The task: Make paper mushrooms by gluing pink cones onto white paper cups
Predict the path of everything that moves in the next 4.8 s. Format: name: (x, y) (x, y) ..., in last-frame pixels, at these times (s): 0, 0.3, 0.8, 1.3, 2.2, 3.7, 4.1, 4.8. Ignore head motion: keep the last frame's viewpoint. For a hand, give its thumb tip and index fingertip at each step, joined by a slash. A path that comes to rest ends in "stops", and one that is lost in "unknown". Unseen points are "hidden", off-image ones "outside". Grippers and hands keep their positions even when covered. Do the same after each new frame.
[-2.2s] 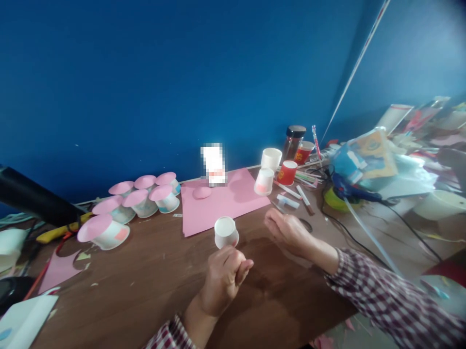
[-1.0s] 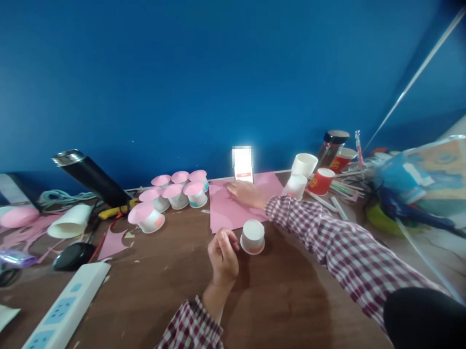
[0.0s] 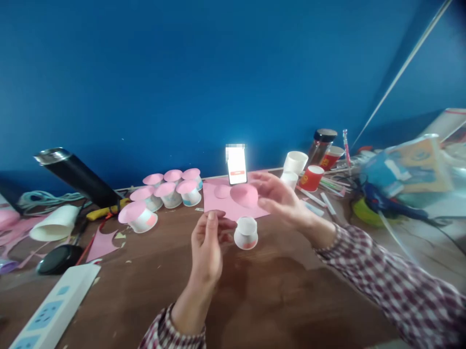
white paper cup: (246, 233) (246, 233) (246, 233) (246, 233) (246, 233) (251, 242) stops
pink paper cone: (244, 196) (245, 224) (254, 215) (253, 222) (252, 226) stops
left hand: (214, 213)/(223, 215) (231, 213)/(229, 212) (243, 215)/(234, 210) (242, 218)/(234, 218) (243, 219)/(233, 222) (247, 223)/(243, 220) (257, 227)/(246, 221) (252, 223)/(246, 221)
right hand: (257, 201)/(249, 176) (256, 236)/(239, 213) (262, 206)/(260, 205) (255, 212)/(254, 210) (254, 215)/(254, 212) stops

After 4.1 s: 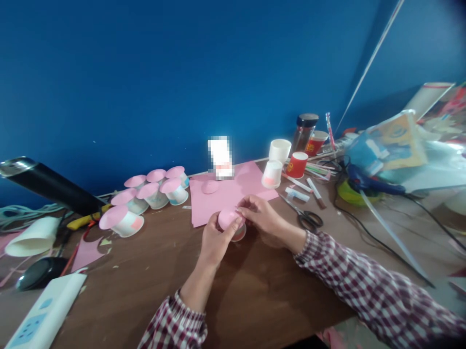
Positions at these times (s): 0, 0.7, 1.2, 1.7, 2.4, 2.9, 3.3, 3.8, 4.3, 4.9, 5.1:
white paper cup: (238, 233) (236, 234) (239, 232) hidden hidden hidden (227, 233) (226, 233) (227, 232) hidden hidden
left hand: (240, 219)/(231, 214) (235, 216)/(231, 214) (235, 229)/(233, 218) (240, 230)/(241, 221) (238, 231)/(241, 219) (240, 232)/(239, 221) (240, 235)/(239, 221) (238, 235)/(239, 219) (239, 234)/(239, 219) (237, 237)/(236, 224) (236, 236)/(237, 223)
right hand: (237, 209)/(239, 208) (237, 209)/(239, 208) (236, 210)/(238, 207) (236, 210)/(238, 206) (239, 235)/(232, 206) (238, 233)/(233, 209) (239, 233)/(234, 206) (246, 229)/(238, 203) (240, 215)/(237, 206) stops

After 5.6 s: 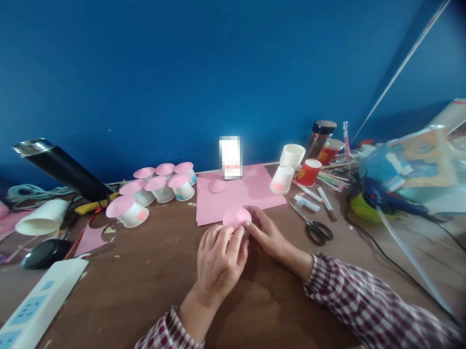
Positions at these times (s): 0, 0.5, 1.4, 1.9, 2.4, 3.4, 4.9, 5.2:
right hand: (245, 222)/(243, 208) (245, 223)/(243, 208) (245, 222)/(243, 208) (245, 222)/(243, 208) (243, 224)/(243, 208) (245, 222)/(243, 208) (244, 246)/(247, 203) (243, 244)/(244, 204)

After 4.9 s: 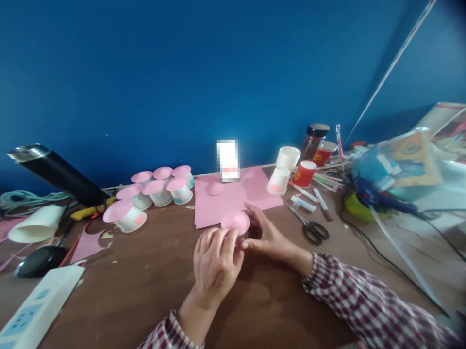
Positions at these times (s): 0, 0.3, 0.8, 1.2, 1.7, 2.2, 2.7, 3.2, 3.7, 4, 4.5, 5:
white paper cup: hidden hidden (230, 239) (227, 228) (167, 222) (151, 218) (154, 215) stops
pink paper cone: (235, 221) (235, 222) (236, 224) (229, 211) (162, 210) (146, 207) stops
left hand: (236, 243)/(237, 230) (232, 242)/(235, 228) (231, 236)/(227, 217) (263, 281)/(265, 269) (240, 272)/(238, 255) (235, 264)/(229, 249) (235, 260)/(231, 244) (234, 249)/(230, 229) (244, 241)/(241, 246) (242, 240)/(241, 247) (237, 238)/(237, 255) (239, 237)/(240, 255)
right hand: (243, 247)/(245, 205) (241, 245)/(242, 206) (238, 244)/(240, 210) (231, 232)/(232, 203) (163, 229)/(172, 204) (148, 223)/(162, 206) (161, 216)/(164, 206) (207, 228)/(204, 219) (248, 230)/(244, 224) (246, 240)/(238, 233) (247, 238)/(239, 230) (282, 177)/(289, 165)

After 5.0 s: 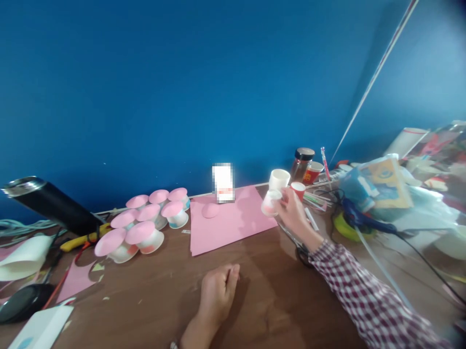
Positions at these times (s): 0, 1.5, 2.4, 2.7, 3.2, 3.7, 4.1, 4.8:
white paper cup: (272, 203) (267, 205) (231, 267) (230, 266) (231, 265) (232, 261) (233, 261) (238, 263)
white glue tube: hidden hidden hidden (293, 223) (289, 222) (257, 239) (260, 244) (262, 249)
left hand: (236, 266)/(237, 284) (235, 267)/(237, 282) (226, 265)/(220, 249) (234, 267)/(221, 247) (241, 270)/(222, 247) (240, 269)/(229, 247) (241, 270)/(224, 248) (246, 274)/(236, 248)
right hand: (275, 201)/(281, 189) (280, 200)/(282, 188) (277, 237)/(273, 224) (297, 225)/(292, 215) (288, 226)/(285, 218) (261, 233)/(257, 235) (258, 247)/(258, 242) (261, 251)/(259, 250)

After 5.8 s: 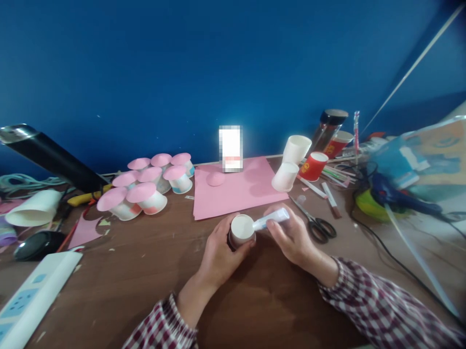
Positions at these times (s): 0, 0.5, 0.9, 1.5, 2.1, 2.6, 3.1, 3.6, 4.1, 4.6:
right hand: (268, 220)/(267, 218) (268, 221)/(268, 220) (267, 224)/(268, 223) (268, 224)/(271, 223) (266, 225)/(269, 224) (264, 226)/(271, 229) (269, 218)/(272, 220) (266, 222)/(271, 224) (265, 226)/(268, 223) (271, 218)/(273, 219)

